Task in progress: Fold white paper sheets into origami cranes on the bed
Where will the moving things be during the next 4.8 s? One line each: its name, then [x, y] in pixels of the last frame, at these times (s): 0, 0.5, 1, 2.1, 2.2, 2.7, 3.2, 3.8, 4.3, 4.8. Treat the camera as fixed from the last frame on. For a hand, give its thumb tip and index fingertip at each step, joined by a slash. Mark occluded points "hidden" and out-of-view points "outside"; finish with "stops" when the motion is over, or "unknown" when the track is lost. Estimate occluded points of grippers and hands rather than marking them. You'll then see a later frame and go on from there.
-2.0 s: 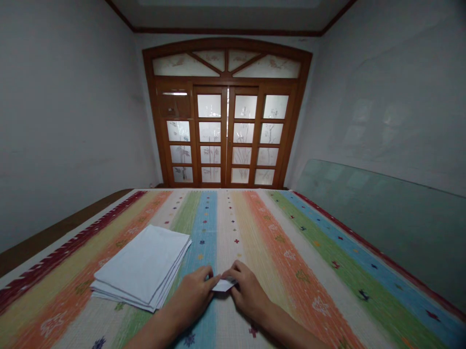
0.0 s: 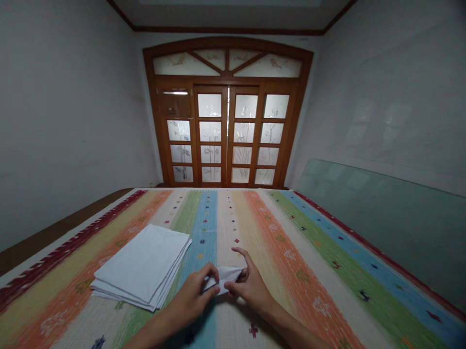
left hand: [218, 288]/[217, 287] [223, 281]/[216, 279] [224, 283]/[220, 286] [224, 277]/[216, 285] [225, 278]/[215, 285] [224, 277]/[218, 272] [224, 277]/[217, 285] [226, 281]/[222, 279] [224, 275]/[219, 278] [221, 275]/[218, 280]
right hand: [225, 286]/[231, 251] [223, 290]/[226, 258] [221, 285]/[223, 269] [222, 287]/[225, 265] [221, 286]/[227, 262] [221, 280]/[226, 281] [221, 278]/[227, 277] [221, 280]/[223, 269] [221, 278]/[226, 282] [223, 277]/[231, 268]

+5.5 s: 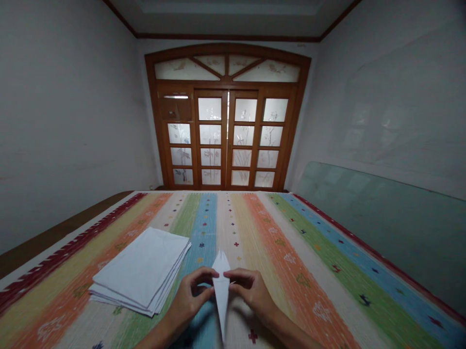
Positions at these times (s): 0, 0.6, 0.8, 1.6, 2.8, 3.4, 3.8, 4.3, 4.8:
white origami paper crane: [221, 288] [222, 289] [222, 289] [220, 286] [219, 279] stops
left hand: [219, 287]/[219, 280] [220, 283]/[218, 284] [222, 281]/[218, 287] [218, 280]/[212, 266] [220, 284]/[219, 289] [221, 285]/[212, 275] [222, 283]/[210, 274] [223, 284]/[214, 273] [221, 286]/[218, 284]
right hand: [226, 288]/[223, 277] [224, 285]/[222, 280] [224, 280]/[222, 285] [223, 280]/[229, 271] [224, 288]/[220, 284] [221, 287]/[225, 276] [220, 282]/[224, 287] stops

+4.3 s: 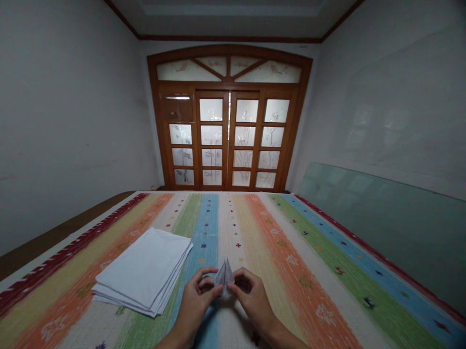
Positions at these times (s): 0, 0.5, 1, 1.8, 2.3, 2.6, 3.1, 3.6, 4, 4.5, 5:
white origami paper crane: [224, 276] [225, 279] [223, 285] [227, 283] [226, 286] stops
left hand: [226, 286]/[217, 274] [224, 287]/[221, 285] [222, 291]/[222, 292] [226, 286]/[213, 292] [225, 288]/[214, 293] [224, 289]/[217, 294] [222, 283]/[221, 291] [220, 281]/[220, 291] stops
right hand: [224, 284]/[228, 286] [225, 284]/[228, 285] [232, 289]/[232, 297] [232, 280]/[232, 286] [227, 284]/[231, 288] [225, 284]/[232, 290] [228, 289]/[229, 295] [229, 286]/[230, 293] [231, 286]/[234, 292] stops

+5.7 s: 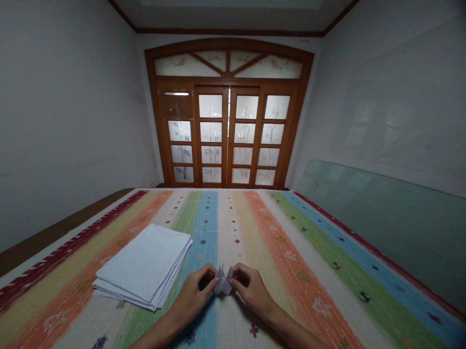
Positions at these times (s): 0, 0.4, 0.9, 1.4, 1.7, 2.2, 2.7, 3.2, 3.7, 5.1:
white origami paper crane: [224, 282] [224, 280] [223, 279] [225, 276] [224, 278] [224, 275] [222, 281] [222, 281] [229, 290] [221, 291]
left hand: [220, 277]/[217, 286] [221, 279]/[217, 284] [223, 283]/[217, 271] [225, 286]/[219, 270] [223, 288]/[221, 273] [222, 285]/[219, 280] [217, 278]/[221, 278] [217, 274]/[215, 269] [224, 286]/[225, 288] [226, 284]/[223, 290]
right hand: [228, 280]/[230, 284] [227, 276]/[229, 280] [225, 284]/[224, 275] [227, 280]/[230, 262] [229, 282]/[226, 268] [229, 280]/[228, 264] [237, 285]/[228, 281] [236, 281]/[228, 282] [237, 279]/[230, 285] [229, 288]/[225, 280]

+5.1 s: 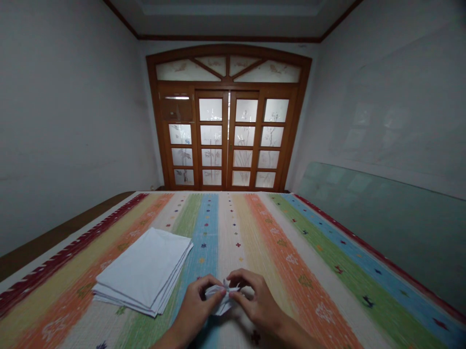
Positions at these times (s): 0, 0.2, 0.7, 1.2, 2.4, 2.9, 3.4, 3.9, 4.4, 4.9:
white origami paper crane: [223, 296] [223, 297] [224, 291] [224, 291] [227, 285] [231, 289] [229, 290] stops
left hand: [228, 289]/[225, 294] [228, 289]/[226, 294] [225, 283]/[221, 288] [225, 281]/[217, 275] [230, 296]/[219, 290] [225, 292]/[225, 281] [230, 300]/[222, 295] [229, 300]/[218, 291] [229, 308]/[222, 292] [235, 305]/[225, 295]
right hand: [230, 292]/[227, 285] [228, 291]/[228, 294] [223, 299]/[224, 280] [224, 286]/[226, 293] [230, 292]/[231, 291] [231, 292]/[228, 302] [230, 300]/[231, 293] [232, 298]/[231, 281] [229, 289]/[230, 277] [226, 305]/[228, 278]

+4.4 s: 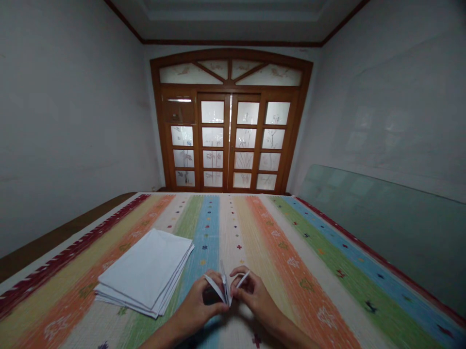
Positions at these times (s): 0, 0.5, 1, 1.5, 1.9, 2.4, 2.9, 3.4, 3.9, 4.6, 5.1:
white origami paper crane: [226, 289] [227, 290] [227, 286] [229, 280] [228, 279] [227, 287] [229, 289] [240, 273] [266, 250] stops
left hand: [230, 310]/[223, 294] [236, 308]/[226, 297] [230, 299]/[225, 291] [229, 296]/[222, 291] [227, 296]/[222, 290] [227, 306]/[222, 285] [223, 297]/[219, 272] [202, 267]/[205, 263] [179, 260]/[177, 254] [178, 259]/[177, 257] [171, 260]/[174, 258]
right hand: [230, 292]/[231, 280] [227, 307]/[229, 281] [228, 297]/[230, 284] [230, 292]/[233, 285] [229, 294]/[232, 285] [229, 305]/[230, 276] [231, 309]/[230, 277] [238, 280]/[241, 266] [263, 251]/[268, 245] [263, 254]/[270, 241] [274, 242]/[278, 236]

